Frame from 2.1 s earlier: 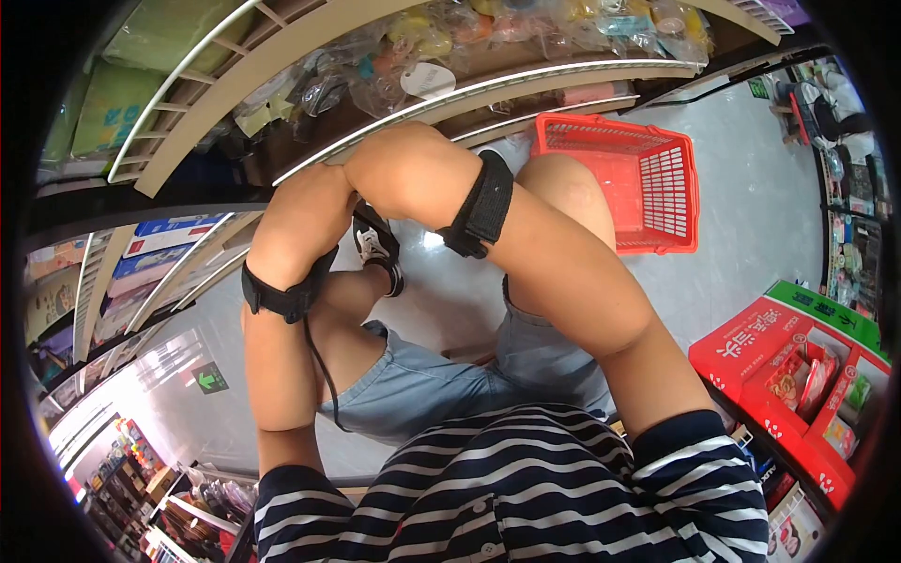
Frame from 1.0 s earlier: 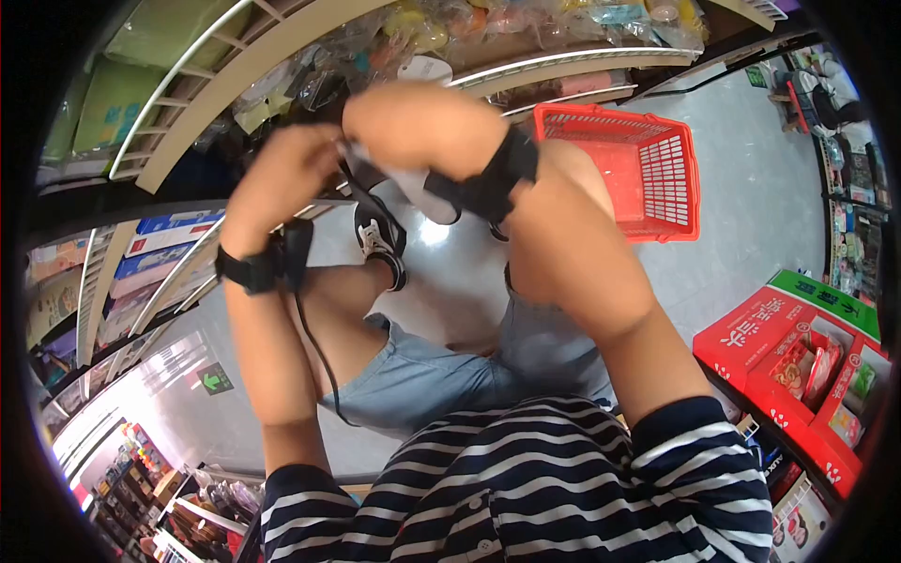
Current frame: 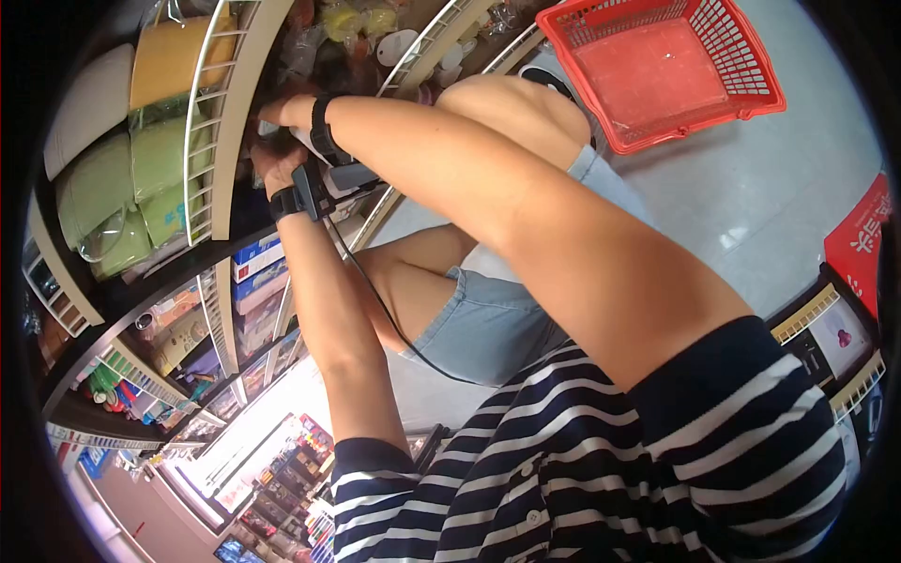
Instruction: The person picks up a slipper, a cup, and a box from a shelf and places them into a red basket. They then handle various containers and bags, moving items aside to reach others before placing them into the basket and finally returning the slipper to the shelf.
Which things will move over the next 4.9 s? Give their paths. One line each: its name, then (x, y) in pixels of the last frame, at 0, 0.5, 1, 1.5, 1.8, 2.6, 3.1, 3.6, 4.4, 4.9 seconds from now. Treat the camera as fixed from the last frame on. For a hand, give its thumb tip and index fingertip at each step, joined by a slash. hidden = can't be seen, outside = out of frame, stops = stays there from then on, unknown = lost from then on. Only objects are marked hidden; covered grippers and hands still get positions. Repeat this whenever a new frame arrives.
grey cloth with black trim: (318, 149) (335, 157) (394, 194) (384, 142) (404, 155) (386, 168) (367, 196) (410, 202) (449, 223) (426, 188)
wrapped grey bottle with white button: (276, 135) (280, 136) (301, 161) (304, 150) (302, 153) (276, 171) (284, 205) (288, 188) (294, 214) (290, 202)
wrapped white bottle with tan band: hidden hidden (314, 178) (324, 165) (327, 165) (292, 189) (308, 227) (311, 214) (337, 245) (324, 223)
wrapped light green bottle with grey cap: hidden hidden hidden hidden hidden hidden (296, 121) (305, 120) (309, 156) (305, 151)
wrapped yellow bottle with grey band: hidden hidden hidden hidden hidden hidden hidden hidden (345, 203) (338, 182)
left hand: (256, 117)/(274, 103) (258, 139)/(267, 126) (284, 181)/(310, 160) (247, 149)/(280, 128) (243, 151)/(279, 126) (233, 179)/(260, 157) (242, 204)/(273, 176) (243, 195)/(282, 166) (265, 242)/(304, 203) (249, 215)/(280, 172)
right hand: (241, 116)/(266, 107) (266, 117)/(294, 106) (266, 159)/(310, 138) (258, 130)/(309, 103) (260, 145)/(296, 119) (247, 153)/(286, 118) (266, 190)/(309, 131) (287, 157)/(303, 125) (309, 220)/(328, 172) (274, 189)/(300, 141)

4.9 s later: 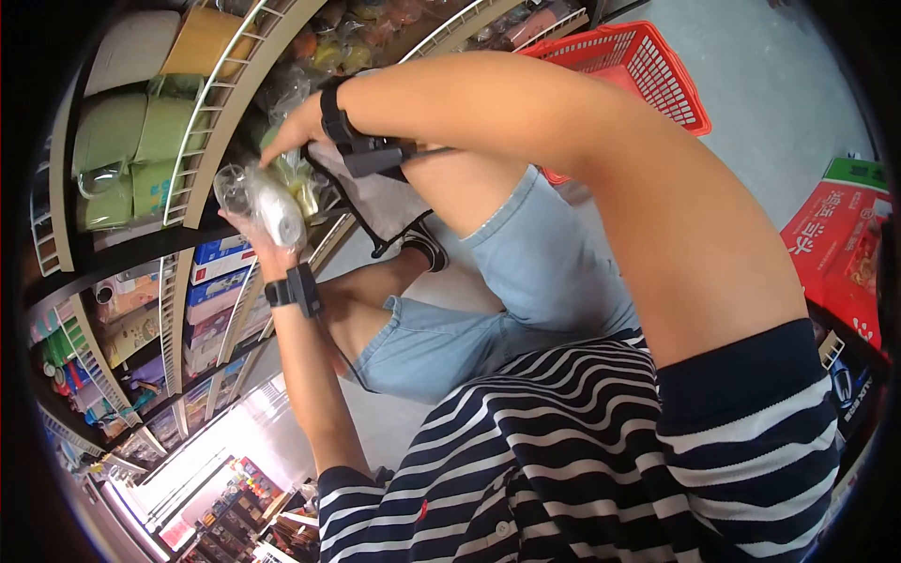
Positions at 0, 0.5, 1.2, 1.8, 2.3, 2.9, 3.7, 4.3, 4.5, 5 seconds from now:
grey cloth with black trim: (377, 201) (376, 166) (371, 170) (402, 95) (377, 115) (350, 145) (597, 151) (671, 100) (662, 96) (656, 141)
wrapped grey bottle with white button: (259, 203) (279, 201) (262, 175) (246, 168) (248, 163) (241, 174) (556, 115) (541, 127) stops
wrapped white bottle with tan band: (286, 225) (310, 213) (310, 187) (276, 205) (274, 192) (301, 165) (307, 149) (302, 155) (301, 155) (309, 150)
wrapped light green bottle with grey cap: (282, 155) (284, 148) (277, 144) hidden hidden hidden (300, 105) stops
wrapped yellow bottle with grey band: (303, 190) (324, 183) (289, 195) (263, 206) (271, 187) hidden hidden hidden hidden hidden
left hand: (222, 207)/(253, 177) (244, 228)/(277, 179) (242, 199)/(280, 161) (238, 204)/(289, 174) (249, 180)/(303, 164) (258, 197)/(280, 144) (265, 178)/(283, 136) (266, 170)/(289, 134) (272, 165)/(289, 135) (266, 170)/(284, 134)
right hand: (252, 179)/(277, 150) (257, 171)/(282, 155) (268, 160)/(278, 152) (277, 117)/(304, 111) (255, 133)/(266, 109) (252, 163)/(221, 147) (583, 122)/(577, 120) (697, 57)/(699, 78) (666, 118)/(683, 118) (545, 97)/(550, 96)

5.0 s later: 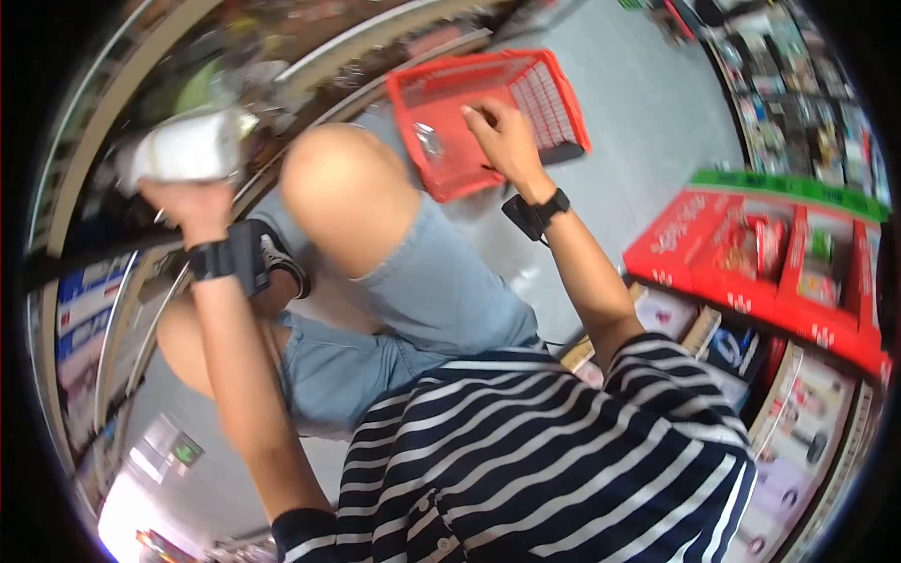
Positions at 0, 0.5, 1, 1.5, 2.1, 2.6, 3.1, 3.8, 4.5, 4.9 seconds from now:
wrapped white bottle with tan band: (187, 151) (179, 140) (467, 86) (449, 148) stops
wrapped light green bottle with grey cap: (204, 84) (204, 84) (204, 84) (204, 84) (211, 75) (478, 114) stops
wrapped yellow bottle with grey band: hidden (159, 170) (210, 126) (197, 136) (193, 131) (200, 130) (201, 131) (195, 136) (217, 149) (456, 112)
left hand: (144, 170)/(170, 124) (141, 178)/(165, 135) (164, 140)/(182, 119) (171, 139)/(186, 115) (188, 121)/(181, 130) (183, 124)/(186, 140) (190, 120)/(195, 140) (181, 128)/(197, 124) (177, 140)/(212, 130) (159, 146)/(173, 166)
right hand: (470, 113)/(470, 113) (213, 166)/(193, 97) (507, 113)/(502, 103) (440, 110)/(437, 105) (213, 102)/(224, 63) (500, 134)/(492, 131) (257, 87)/(266, 58) (207, 175)/(226, 93) (254, 156)/(243, 140) (507, 142)/(485, 139)

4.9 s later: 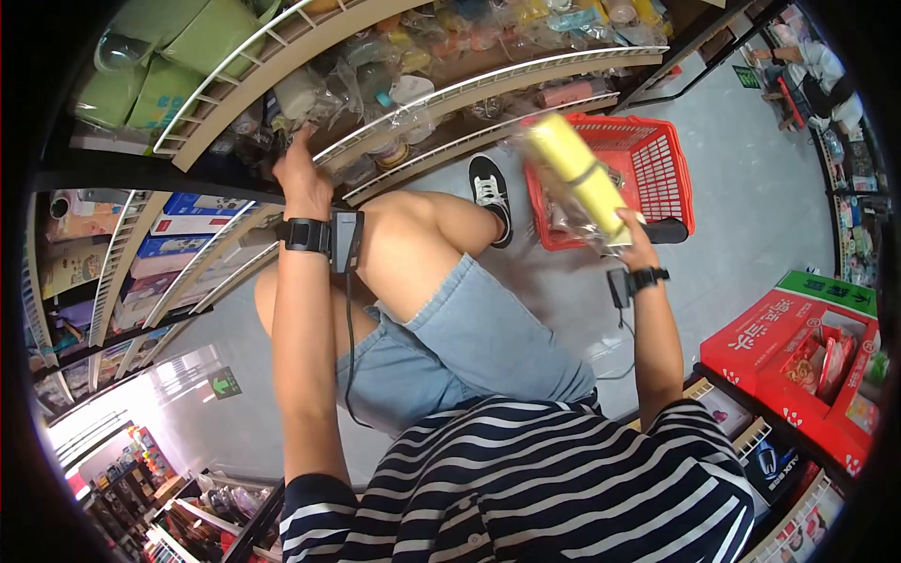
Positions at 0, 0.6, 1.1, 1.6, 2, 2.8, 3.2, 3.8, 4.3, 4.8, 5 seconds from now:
wrapped yellow bottle with grey band: (577, 169) (599, 158) stops
wrapped cream bottle with tan band: (298, 96) (338, 85) (546, 171) (672, 202) stops
wrapped sage green bottle: hidden hidden (372, 84) (327, 84) (337, 93) (529, 135) (656, 194) stops
wrapped pale blue bottle: hidden hidden hidden hidden hidden hidden (309, 88) (357, 79) (353, 89) (572, 163) (645, 189)
wrapped sage green bottle with pale band: hidden hidden hidden hidden hidden hidden hidden hidden hidden (545, 153) (567, 167)
left hand: (305, 121)/(312, 142) (286, 92)/(292, 102) (475, 217)/(468, 222) (340, 107)/(337, 118) (343, 125)/(352, 133) (290, 114)/(261, 110) (327, 99)/(320, 110) (331, 89)/(360, 94) (323, 107)/(340, 117) (346, 80)/(339, 90) (366, 93)/(353, 83)
right hand: (617, 208)/(599, 201) (592, 199)/(588, 188) (510, 190)/(490, 158) (570, 187)/(545, 187) (453, 128)/(457, 110) (588, 146)/(565, 144) (620, 202)/(600, 194) (382, 100)/(405, 65) (372, 107)/(375, 105) (602, 200)/(578, 186) (631, 210)/(612, 198)

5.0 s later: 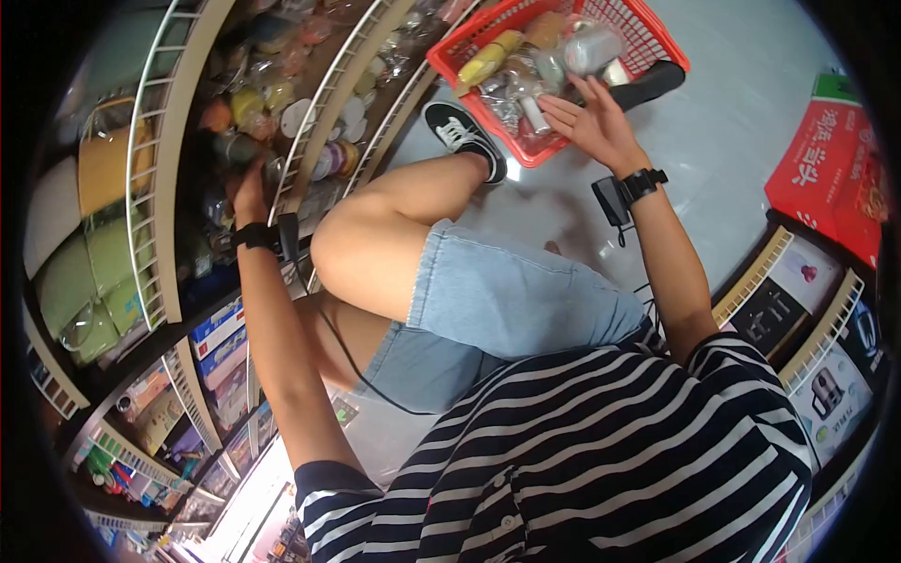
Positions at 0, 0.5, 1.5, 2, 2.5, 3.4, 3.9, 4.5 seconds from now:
wrapped sage green bottle with pale band: (467, 89) (554, 97) stops
wrapped sage green bottle with pale band: (239, 149) (241, 215) (356, 153) (539, 20) stops
wrapped orange bottle: (217, 115) (217, 115) (217, 115) (235, 160) (238, 160) hidden hidden (264, 179)
left hand: (262, 153)/(251, 150) (256, 240)/(232, 213) (357, 224)/(317, 177) (242, 157)/(204, 171) (238, 154)/(215, 123) (244, 158)/(244, 146) (245, 178)/(238, 157) (253, 181)/(249, 170)
right hand: (587, 82)/(561, 80) (567, 137)/(533, 84) (460, 149)/(422, 151) (535, 90)/(502, 92) (549, 128)/(528, 131) (542, 124)/(537, 138) (519, 103)/(509, 118) (264, 115)/(294, 110)

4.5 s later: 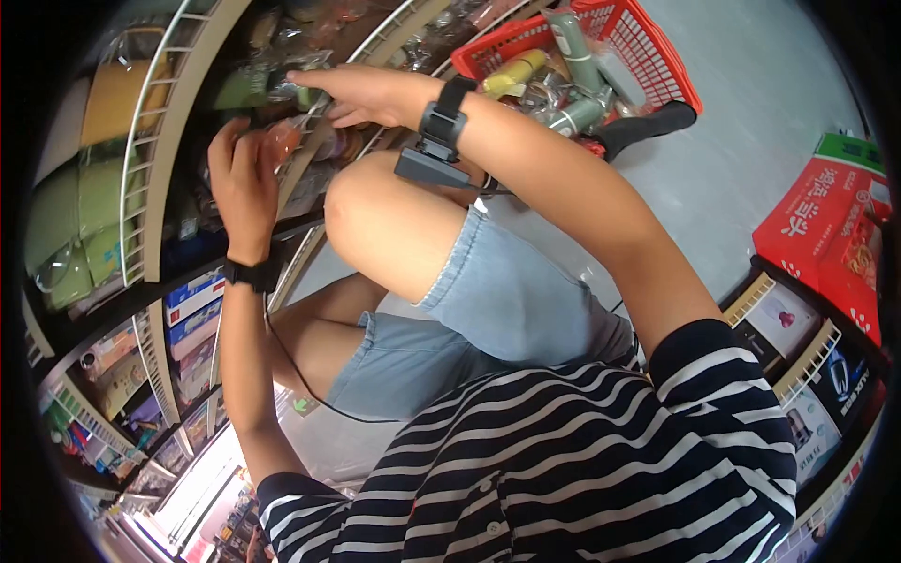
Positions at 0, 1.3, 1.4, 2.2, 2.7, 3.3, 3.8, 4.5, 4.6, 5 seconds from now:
wrapped light green bottle: (256, 87) (563, 68) stops
wrapped orange bottle: (279, 142) (391, 108) (403, 121) (537, 158) (562, 131) (537, 139) stops
wrapped blue-grey bottle with yellow band: hidden hidden hidden (209, 159) (223, 141) (353, 102) (584, 80) (596, 105) stops
left hand: (262, 145)/(261, 132) (258, 118)/(260, 96) (323, 119)/(331, 93) (228, 161)/(201, 168) (243, 152)/(213, 151) (326, 189)/(315, 131) (209, 192)/(184, 201) (202, 192)/(188, 190) (197, 188)/(184, 182) (186, 193)/(178, 189)
right hand: (289, 78)/(316, 82) (474, 161)/(483, 86) (448, 157)/(451, 82) (538, 154)/(543, 115) (508, 154)/(523, 120) (380, 95)/(357, 95) (576, 100)/(577, 107) (584, 122)/(581, 126) stops

